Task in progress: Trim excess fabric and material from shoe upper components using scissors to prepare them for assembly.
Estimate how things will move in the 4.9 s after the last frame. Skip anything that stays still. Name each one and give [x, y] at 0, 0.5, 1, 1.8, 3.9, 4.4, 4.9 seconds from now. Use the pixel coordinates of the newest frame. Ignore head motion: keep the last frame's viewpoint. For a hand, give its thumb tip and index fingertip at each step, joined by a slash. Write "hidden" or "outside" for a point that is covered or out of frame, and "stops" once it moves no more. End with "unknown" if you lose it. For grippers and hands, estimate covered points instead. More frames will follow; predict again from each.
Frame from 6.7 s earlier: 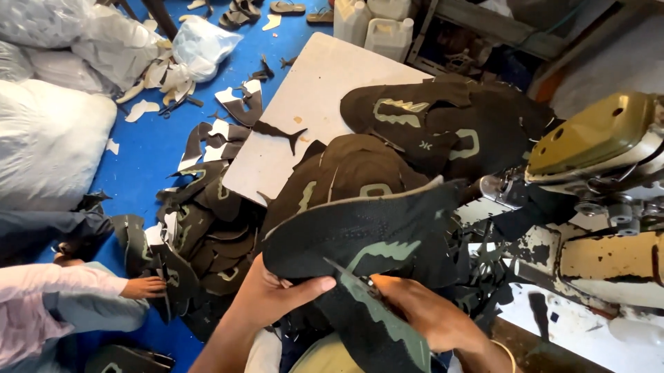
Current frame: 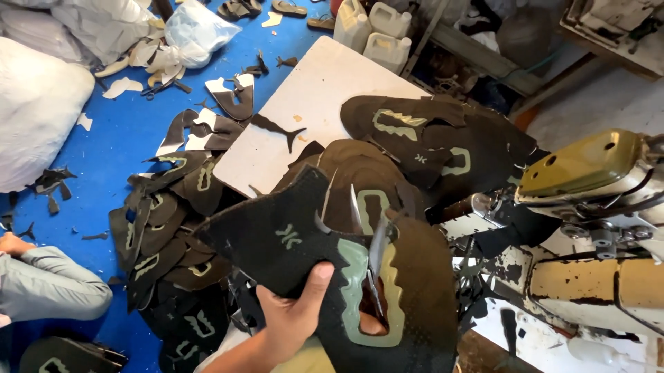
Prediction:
metal scissors: hidden [372, 268] [366, 281] [356, 303] hidden hidden [370, 273]
black shoe upper with green trim: [348, 275] [339, 281] [329, 288] [209, 274] [139, 202] stops
black shoe upper with green trim: [373, 203] [373, 203] [373, 203] [373, 203] [309, 192] [321, 192] [335, 202]
left hand: [324, 264]/[319, 255] [312, 249]/[310, 234] [312, 254]/[314, 242] [178, 247]/[152, 225] [332, 252]/[328, 231] [319, 233]/[317, 215] [324, 246]/[320, 220]

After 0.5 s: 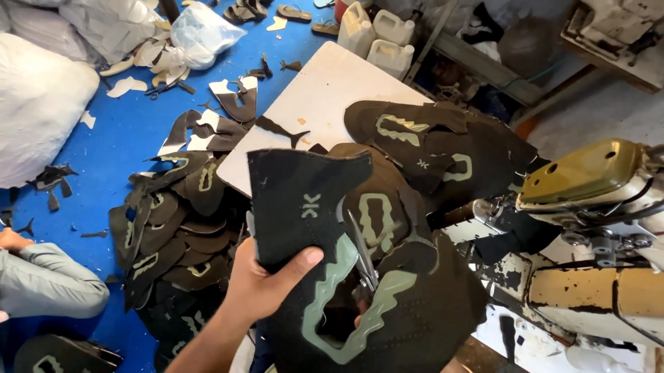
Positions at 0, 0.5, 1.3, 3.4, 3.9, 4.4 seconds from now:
metal scissors: [369, 274] [363, 287] [353, 308] hidden hidden [367, 279]
black shoe upper with green trim: [337, 285] [327, 292] [207, 277] [139, 206] stops
black shoe upper with green trim: [379, 216] [379, 216] [379, 216] [308, 196] [320, 196] [334, 206]
left hand: [310, 253]/[309, 238] [311, 258]/[313, 246] [177, 251]/[152, 228] [330, 256]/[326, 236] [317, 237]/[315, 220] [322, 250]/[319, 225]

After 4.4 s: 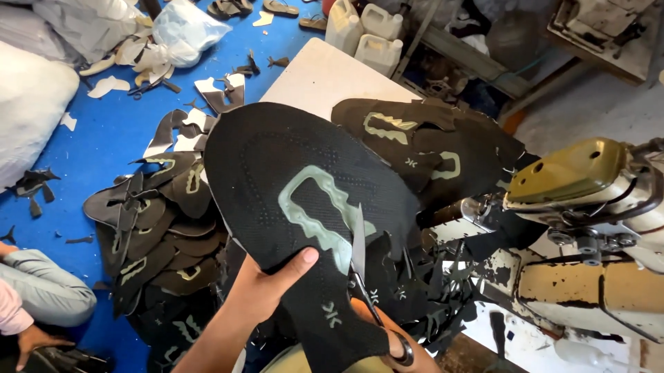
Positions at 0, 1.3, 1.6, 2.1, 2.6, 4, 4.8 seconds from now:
metal scissors: [359, 278] [353, 289] [349, 288] [352, 292] [363, 300] [348, 294] [348, 300]
black shoe upper with green trim: [316, 212] [314, 221] [315, 223] [324, 240] [333, 244] [313, 245] [325, 261]
left hand: [309, 254]/[306, 228] [291, 254]/[293, 230] [281, 238]/[282, 214] [298, 259]/[302, 228] [313, 269]/[313, 239] [286, 252]/[279, 228] [302, 266]/[300, 237]
right hand: [362, 369]/[348, 352] [350, 339]/[358, 340] [346, 338]/[350, 342] [345, 337]/[354, 341] [350, 336]/[341, 318] [359, 350]/[348, 338] [347, 354]/[334, 305]

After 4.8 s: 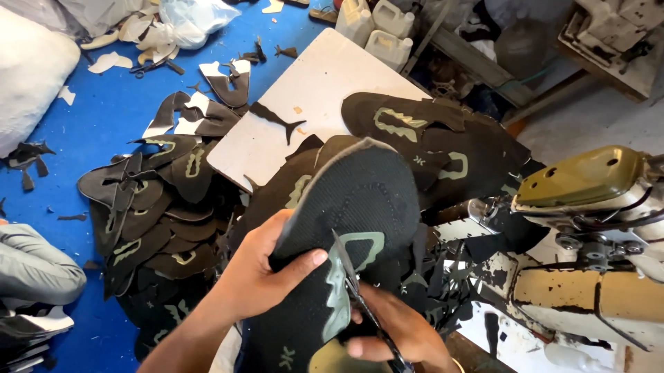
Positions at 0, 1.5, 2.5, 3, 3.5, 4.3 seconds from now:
metal scissors: [355, 290] [375, 273] hidden hidden [352, 259] [352, 273]
black shoe upper with green trim: [342, 249] [367, 243] [363, 261] [363, 257] [364, 262] [360, 269]
left hand: [317, 253]/[315, 224] [324, 235]/[322, 193] [335, 280]/[333, 234] [322, 262]/[321, 201] [323, 270]/[326, 223] [333, 273]/[315, 227]
right hand: [354, 342]/[339, 295] [370, 305]/[350, 266] unknown

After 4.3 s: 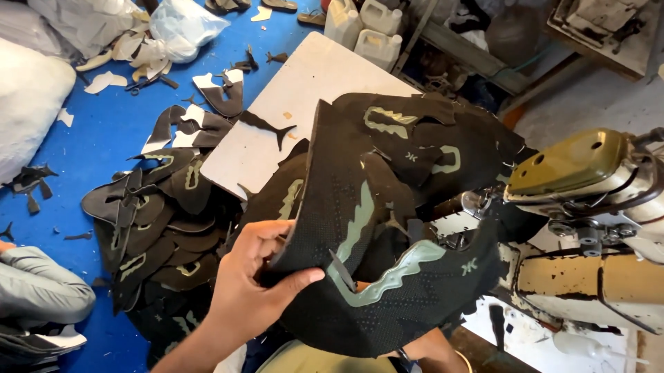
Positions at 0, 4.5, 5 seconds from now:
black shoe upper with green trim: [342, 269] [300, 288] [289, 302]
left hand: [316, 276]/[295, 231] [297, 253]/[294, 240] [293, 270]/[295, 257]

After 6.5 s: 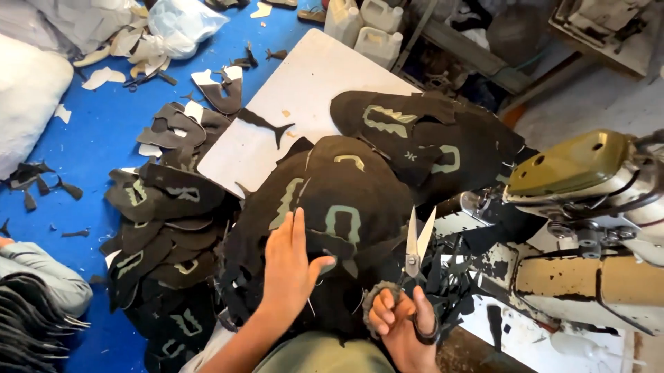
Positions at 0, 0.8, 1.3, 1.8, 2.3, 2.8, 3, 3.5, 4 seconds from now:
metal scissors: [413, 266] [365, 267] [366, 273] [404, 278] [380, 311] [366, 265] [366, 258] [367, 255] [377, 280]
black shoe upper with green trim: [342, 233] [342, 236] [273, 145] [314, 180] [318, 190] [318, 196] [311, 195] [310, 193] [335, 215]
left hand: [327, 257]/[292, 210] [298, 268]/[311, 222] [238, 212]/[227, 189] [262, 196]/[266, 171] [314, 239]/[302, 205] [318, 250]/[312, 226] [315, 251]/[312, 232] [311, 247]/[307, 227] [320, 260]/[318, 236]
right hand: [420, 290]/[389, 308] [358, 304]/[354, 301] [362, 301]/[376, 320] [386, 305]/[389, 319] [362, 330]/[355, 294] [368, 346]/[355, 328] [369, 312]/[357, 306] [371, 309]/[362, 301] [357, 296]/[341, 297]

